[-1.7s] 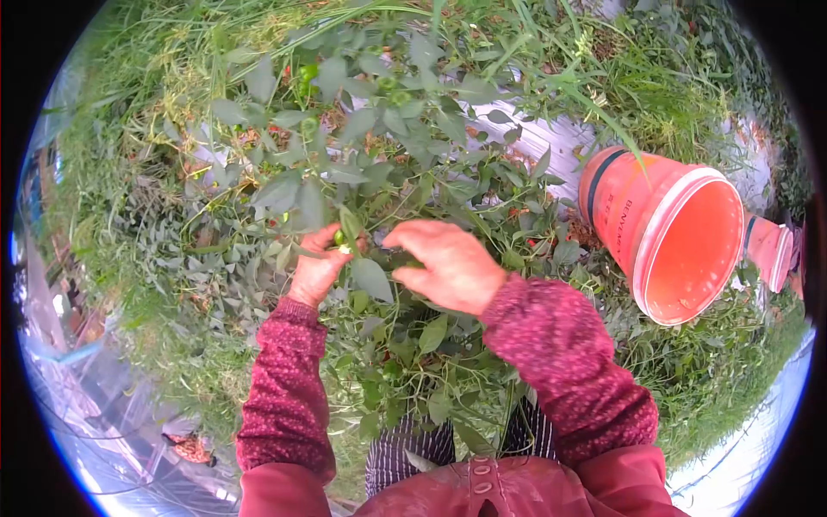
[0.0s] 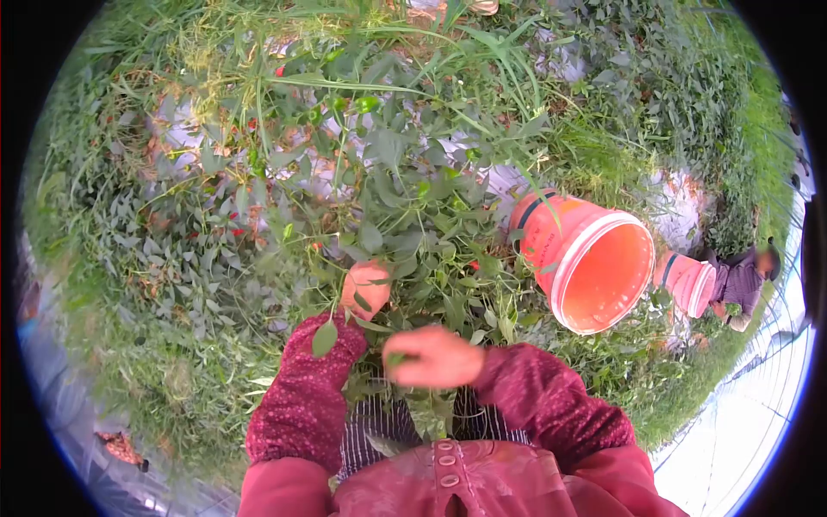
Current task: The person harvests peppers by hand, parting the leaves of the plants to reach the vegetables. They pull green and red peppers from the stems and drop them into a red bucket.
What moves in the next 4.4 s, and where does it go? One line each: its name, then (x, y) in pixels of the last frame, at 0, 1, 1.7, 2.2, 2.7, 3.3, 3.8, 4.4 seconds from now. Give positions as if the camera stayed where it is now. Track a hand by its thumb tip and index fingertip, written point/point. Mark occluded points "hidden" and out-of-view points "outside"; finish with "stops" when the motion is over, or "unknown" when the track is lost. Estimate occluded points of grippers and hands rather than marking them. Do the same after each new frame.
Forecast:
green pepper: (397, 359) (402, 296) (444, 340) hidden hidden hidden hidden hidden
green pepper: hidden (515, 255) (515, 255) (483, 285) (522, 276) hidden hidden hidden
green pepper: hidden (498, 233) (498, 233) (498, 233) (498, 233) (498, 233) (491, 261) (523, 271)
leafy pepper plant: (407, 265) (407, 262) (442, 280) (441, 294) (445, 299) (440, 301) (434, 306) (431, 307)
left hand: (387, 277)/(387, 275) (362, 295)/(374, 272) (413, 272)/(420, 260) (411, 275)/(419, 258) (404, 272)/(413, 256) (401, 284)/(410, 269) (405, 281)/(415, 266) (409, 286)/(419, 272)
right hand: (400, 368)/(393, 354) (404, 306)/(409, 291) (450, 344)/(443, 332) (477, 278)/(476, 284) (504, 295)/(496, 295) (563, 264)/(562, 249) (454, 286)/(461, 270) (490, 298)/(499, 287)

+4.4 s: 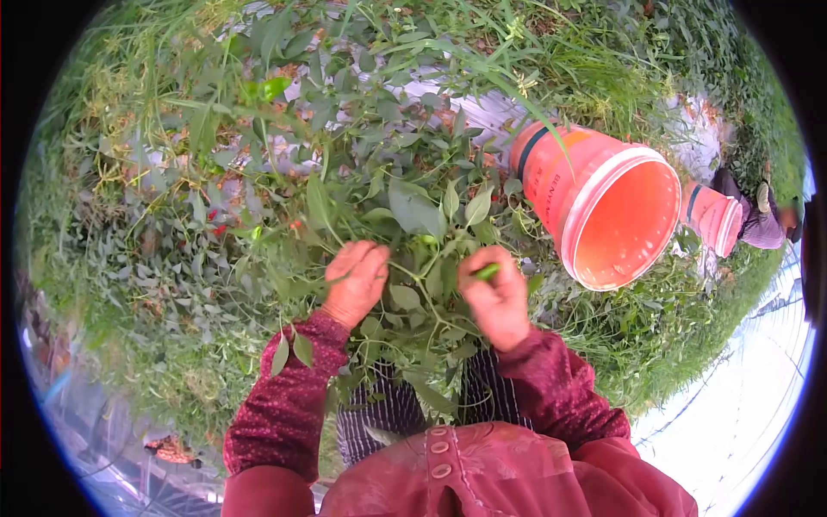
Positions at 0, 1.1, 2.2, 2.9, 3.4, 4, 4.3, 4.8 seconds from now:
green pepper: (486, 271) (394, 201) (396, 245) (473, 192) (473, 193) (473, 195) (473, 196) hidden
green pepper: hidden hidden hidden (363, 149) (388, 186) (421, 237) (426, 182) hidden
green pepper: hidden hidden hidden (389, 149) (389, 149) (389, 149) (389, 149) (395, 170)
leafy pepper plant: (407, 291) (389, 290) (393, 221) (377, 249) (380, 260) (384, 253) (392, 256) (398, 264)
left hand: (378, 269)/(385, 253) (379, 280)/(387, 257) (373, 75)/(368, 76) (348, 174)/(348, 156) (369, 185)/(357, 171) (371, 185)/(369, 178) (358, 191)/(361, 185) (375, 202)/(370, 199)
right hand: (470, 281)/(479, 267) (382, 227)/(368, 209) (375, 269)/(369, 251) (423, 218)/(420, 215) (395, 185)/(371, 157) (422, 246)/(423, 229) (446, 180)/(436, 177) (375, 186)/(396, 187)

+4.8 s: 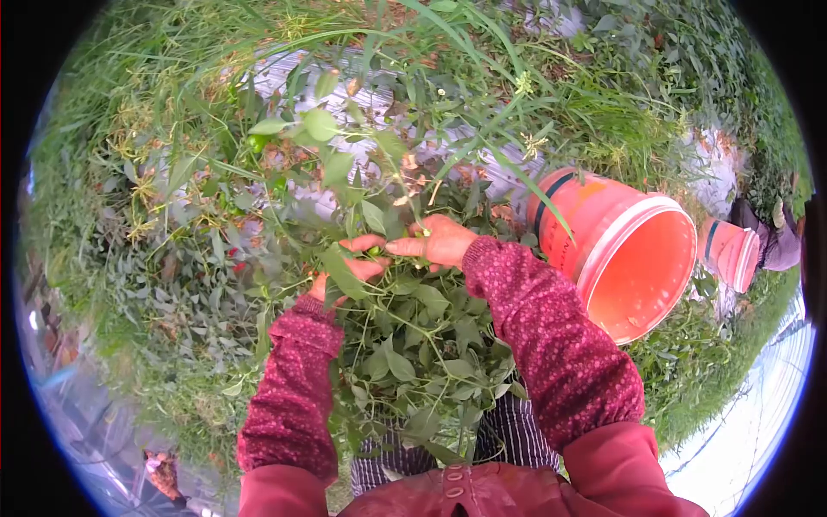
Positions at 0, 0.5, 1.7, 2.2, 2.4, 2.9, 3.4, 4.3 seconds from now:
green pepper: (404, 234) (410, 257) hidden hidden hidden hidden hidden hidden
handful of green peppers: hidden hidden hidden hidden hidden (270, 262) (290, 281) hidden
leafy pepper plant: (407, 323) (392, 323) (397, 317) (348, 324) (345, 327) (336, 330) (474, 260) (474, 260)
leafy pepper plant: hidden (238, 206) (238, 206) (238, 206) (246, 223) (286, 213) (313, 231) (348, 244)
left hand: (387, 261)/(383, 256) (381, 256)/(381, 241) (389, 287)/(388, 279) (399, 287)/(405, 274) (398, 306)/(404, 290) (320, 371)/(324, 348) (283, 287)/(287, 262) (331, 318)/(319, 307)
right hand: (387, 246)/(409, 244) (400, 273)/(410, 242) (541, 239)/(535, 223) (254, 263)/(270, 213) (267, 261)/(266, 236) (290, 242)/(281, 238) (311, 264)/(305, 260) (334, 267)/(323, 275)

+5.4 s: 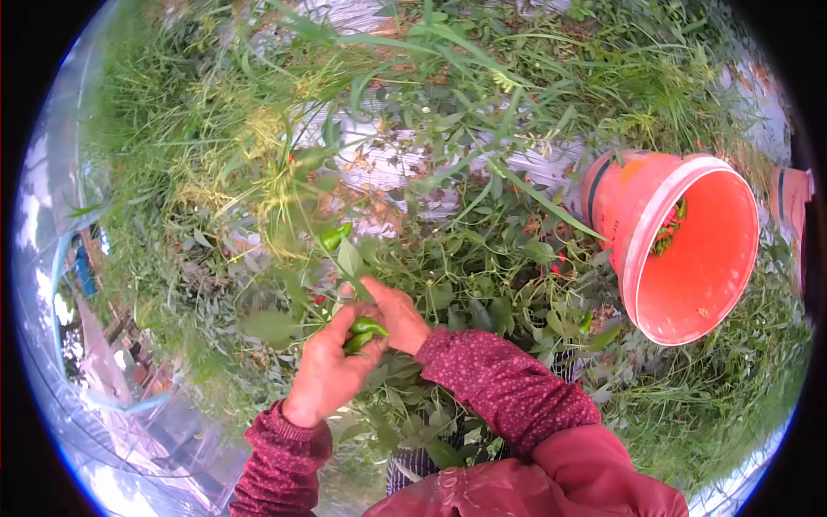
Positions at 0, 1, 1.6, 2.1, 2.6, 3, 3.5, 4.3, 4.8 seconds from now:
green pepper: (335, 237) (335, 237) (335, 237) (335, 237) (335, 237) (333, 276) (333, 316) (293, 360) (346, 267)
leafy pepper plant: (339, 278) (364, 280) (363, 314) (354, 313) (346, 333) (343, 340) (356, 341) (328, 334) (342, 336)
left hand: (379, 344)/(375, 317) (650, 297)/(664, 269) (368, 298)/(357, 257) (344, 292)/(356, 252) (337, 293)/(343, 285) (295, 289)/(300, 283) (347, 334)/(337, 316) (277, 365)/(277, 378) (204, 337)/(193, 341)
right hand: (357, 310)/(354, 284) (384, 301)/(388, 291) (382, 337)/(386, 323) (382, 340)/(385, 327) (365, 370)/(356, 343) (365, 369)/(362, 355) (368, 365)/(368, 354) (362, 351)/(373, 345) (369, 366)/(374, 355)

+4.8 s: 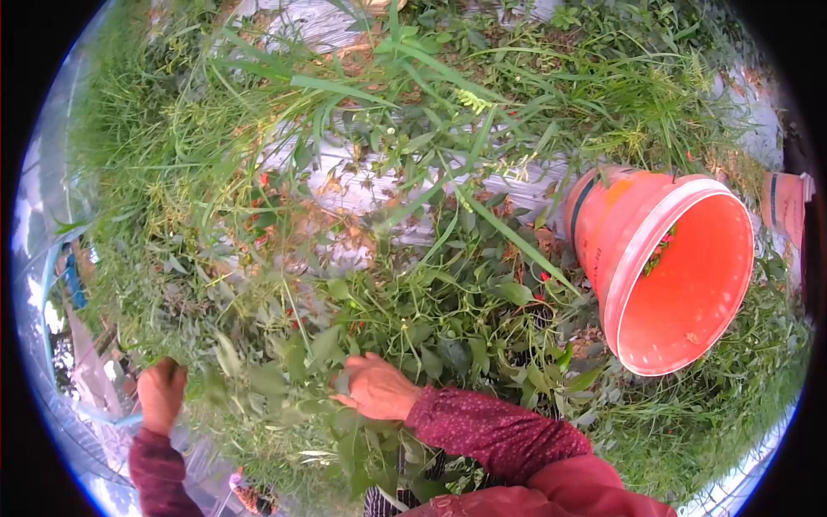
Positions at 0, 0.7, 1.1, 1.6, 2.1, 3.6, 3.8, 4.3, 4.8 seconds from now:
green pepper: (317, 298) (370, 216) hidden hidden hidden hidden hidden hidden hidden
leafy pepper plant: (439, 323) (439, 323) (439, 323) (457, 344) (461, 370) (444, 411) (417, 412) (436, 382) (421, 309)
left hand: (181, 370)/(171, 373) (379, 192)/(379, 197) (442, 256)/(448, 241) (416, 339)/(426, 325) (425, 352)/(432, 341) (451, 343)/(460, 336) (439, 363)/(447, 351) (404, 382)/(406, 376) (428, 378)/(432, 367)
right hand: (340, 401)/(346, 390) (369, 411)/(356, 396) (367, 414)/(348, 396) (391, 441)/(371, 412) (474, 271)/(468, 265) (349, 346)/(334, 319) (371, 364)/(355, 347) (403, 314)/(382, 317) (399, 368)/(393, 367)

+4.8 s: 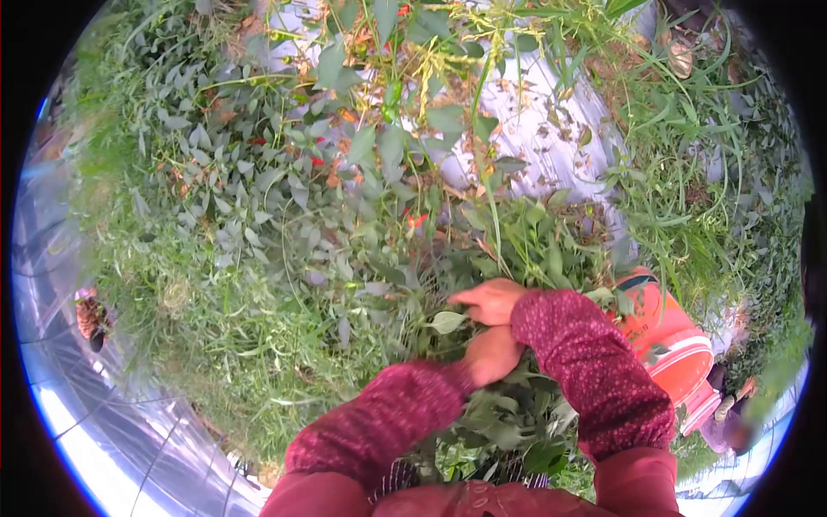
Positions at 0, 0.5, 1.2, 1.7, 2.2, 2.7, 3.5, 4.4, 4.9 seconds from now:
green pepper: (393, 96) (393, 96) (381, 124) hidden hidden hidden hidden hidden hidden
leafy pepper plant: (530, 271) (532, 253) (535, 261) (531, 252) (526, 249) (510, 278) stops
pepper plant with red peppers: (394, 278) (394, 278) (394, 278) (394, 278) (395, 291) (336, 324) (353, 390) (376, 363) (370, 362)
left hand: (525, 345)/(524, 335) (395, 149)/(396, 147) (400, 89)/(402, 111) (377, 204)/(367, 194) (389, 326)/(389, 314) (364, 371)/(364, 348) (379, 384)/(370, 359) (419, 383)/(419, 370) (420, 389)/(412, 372)
right hand: (476, 313)/(457, 304) (493, 312)/(480, 299) (475, 303)/(465, 287) (474, 289)/(465, 273) (473, 275)/(469, 266) (369, 359)/(347, 313) (408, 395)/(385, 385) (411, 340)/(405, 332) (430, 366)/(423, 345)

